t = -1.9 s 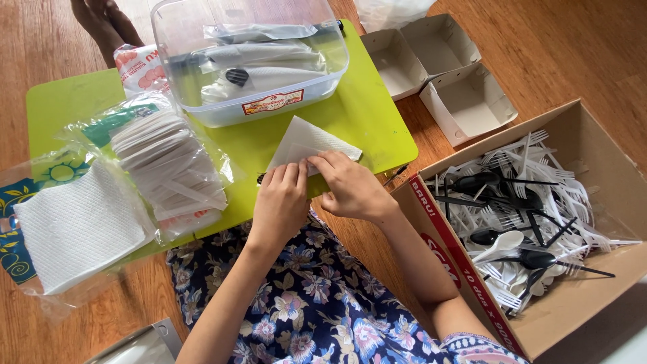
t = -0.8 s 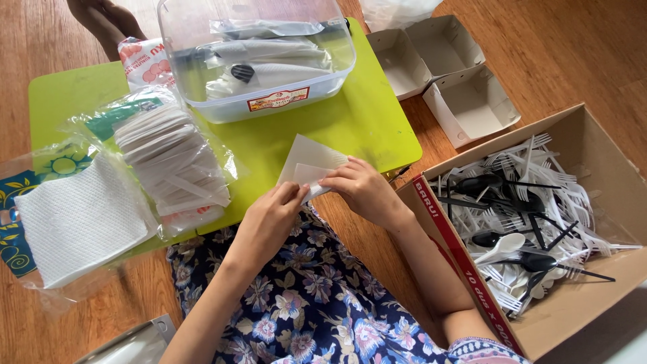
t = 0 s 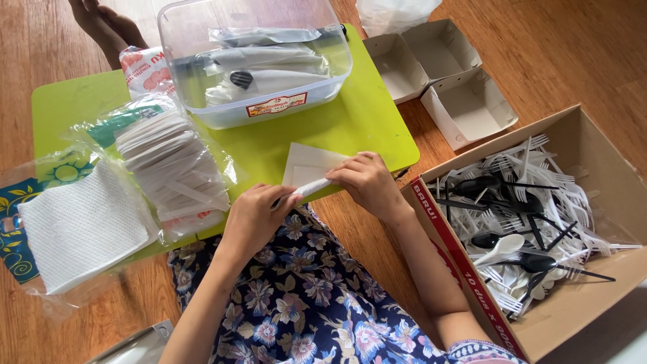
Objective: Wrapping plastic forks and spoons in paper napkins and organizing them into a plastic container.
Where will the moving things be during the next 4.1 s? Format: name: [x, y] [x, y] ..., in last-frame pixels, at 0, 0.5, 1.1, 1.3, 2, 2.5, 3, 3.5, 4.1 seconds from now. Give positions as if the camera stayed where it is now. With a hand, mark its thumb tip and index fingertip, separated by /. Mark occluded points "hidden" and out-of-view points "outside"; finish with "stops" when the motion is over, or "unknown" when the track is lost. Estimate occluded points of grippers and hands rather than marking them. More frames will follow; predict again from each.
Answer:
black fork and spoon in white napkin: [312, 179] [311, 175] [311, 173] [307, 174] [303, 178] [301, 177] [300, 173] [302, 169] [304, 179]
left hand: [297, 197]/[296, 194] [292, 184]/[290, 178] [297, 196]/[297, 182] [296, 194]/[295, 181] [287, 196]/[281, 184] [281, 191]/[269, 187] [286, 187]/[274, 171] [295, 185]/[296, 169] [297, 192]/[292, 178]
right hand: [333, 180]/[331, 180] [336, 175]/[331, 175] [340, 170]/[332, 170] [323, 179]/[317, 175] [319, 176]/[315, 176] [322, 173]/[317, 175] [320, 167]/[315, 168] [315, 168]/[314, 164] [315, 183]/[313, 177]

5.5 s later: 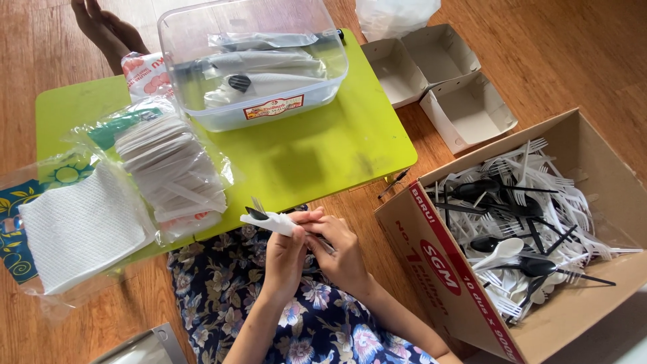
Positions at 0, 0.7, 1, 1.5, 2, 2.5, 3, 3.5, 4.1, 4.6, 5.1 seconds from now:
black fork and spoon in white napkin: [283, 224] [296, 280] [291, 278] [282, 254] [307, 267] [304, 271] [258, 270] [234, 261] [224, 293] [251, 295] [270, 238]
left hand: [300, 231]/[312, 216] [306, 316]/[313, 294] [294, 304]/[299, 292] [291, 275]/[297, 267] [304, 288]/[311, 268] [304, 289]/[316, 280] [265, 273]/[265, 279] [226, 280]/[235, 283] [219, 300]/[228, 317] [257, 291]/[251, 315] [243, 270]/[258, 271]
right hand: [302, 237]/[301, 226] [308, 292]/[292, 299] [316, 288]/[291, 305] [308, 270]/[290, 232] [301, 289]/[291, 245] [306, 277]/[299, 260] [264, 266]/[255, 260] [240, 282]/[223, 277] [222, 266]/[216, 267] [235, 274]/[253, 262] [265, 216]/[285, 213]

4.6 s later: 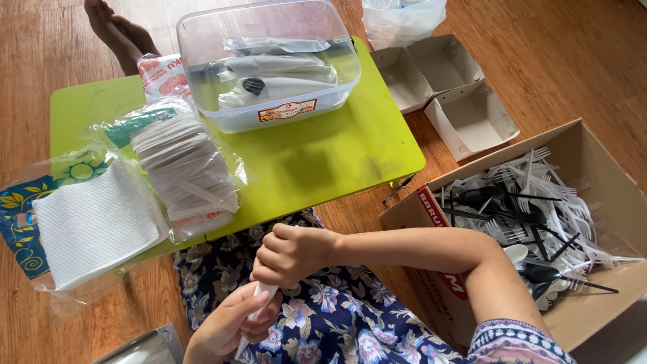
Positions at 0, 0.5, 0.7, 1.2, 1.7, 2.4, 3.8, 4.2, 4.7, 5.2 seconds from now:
black fork and spoon in white napkin: [263, 293] [281, 238] [295, 216] [301, 218] [299, 220] [318, 187] [320, 178] stops
small clear plastic sleeve: hidden hidden hidden hidden hidden hidden hidden [246, 237] [309, 289] [271, 254]
left hand: [268, 290]/[261, 314] [253, 269]/[268, 270] [260, 240]/[266, 237] [262, 245]/[265, 236] [260, 247]/[257, 244] [278, 219]/[281, 204] [211, 245]/[216, 230] [281, 256]/[281, 246] [304, 275]/[318, 267] [266, 231]/[255, 203]
right hand: [249, 272]/[266, 260] [278, 216]/[297, 213] [295, 191]/[317, 190] [296, 194]/[322, 190] [296, 194]/[323, 192] [318, 168]/[335, 172] [329, 162]/[334, 163] stops

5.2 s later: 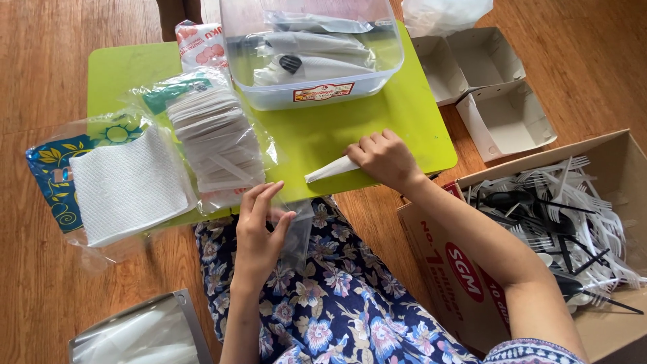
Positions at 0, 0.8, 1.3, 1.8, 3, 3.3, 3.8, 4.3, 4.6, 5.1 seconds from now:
black fork and spoon in white napkin: [343, 165] [342, 170] [340, 185] [339, 192] [326, 195] [331, 204] [323, 228] [319, 230] [326, 249] [336, 232]
small clear plastic sleeve: [290, 235] [279, 237] [286, 252] [294, 248] [308, 242] [321, 230] [318, 237] [317, 237] [323, 255] [334, 238]
left hand: [286, 211]/[278, 183] [289, 225]/[291, 211] [302, 225]/[302, 218] [310, 224]/[310, 217] [325, 211]/[315, 193] [329, 211]/[320, 190] [324, 208]/[314, 188] [336, 198]/[331, 191] [333, 196]/[331, 195] [332, 214]/[329, 209]
right hand: [353, 148]/[358, 150] [352, 153]/[356, 155] [349, 155]/[355, 162] [347, 159]/[354, 168] [352, 176]/[330, 140] [341, 173]/[331, 164] [331, 202]/[317, 201] [331, 200]/[326, 190] [334, 200]/[333, 194] [348, 211]/[341, 203]

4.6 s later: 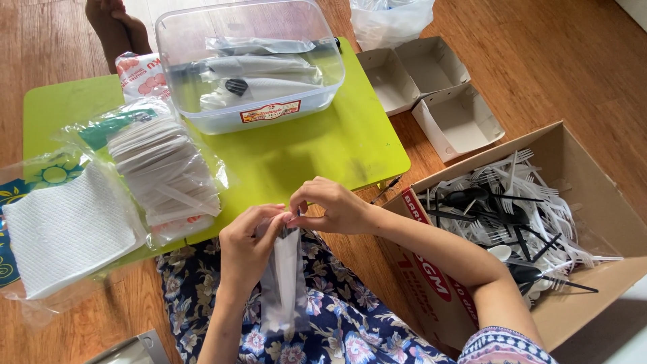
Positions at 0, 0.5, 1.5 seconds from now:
black fork and spoon in white napkin: [286, 271] [291, 253] [354, 230]
small clear plastic sleeve: [283, 278] [289, 260] [355, 234]
left hand: [287, 216]/[286, 216] [284, 236]/[282, 231] [339, 228]/[348, 212]
right hand: [291, 220]/[289, 214] [303, 231]/[295, 223] [309, 197]/[313, 192]

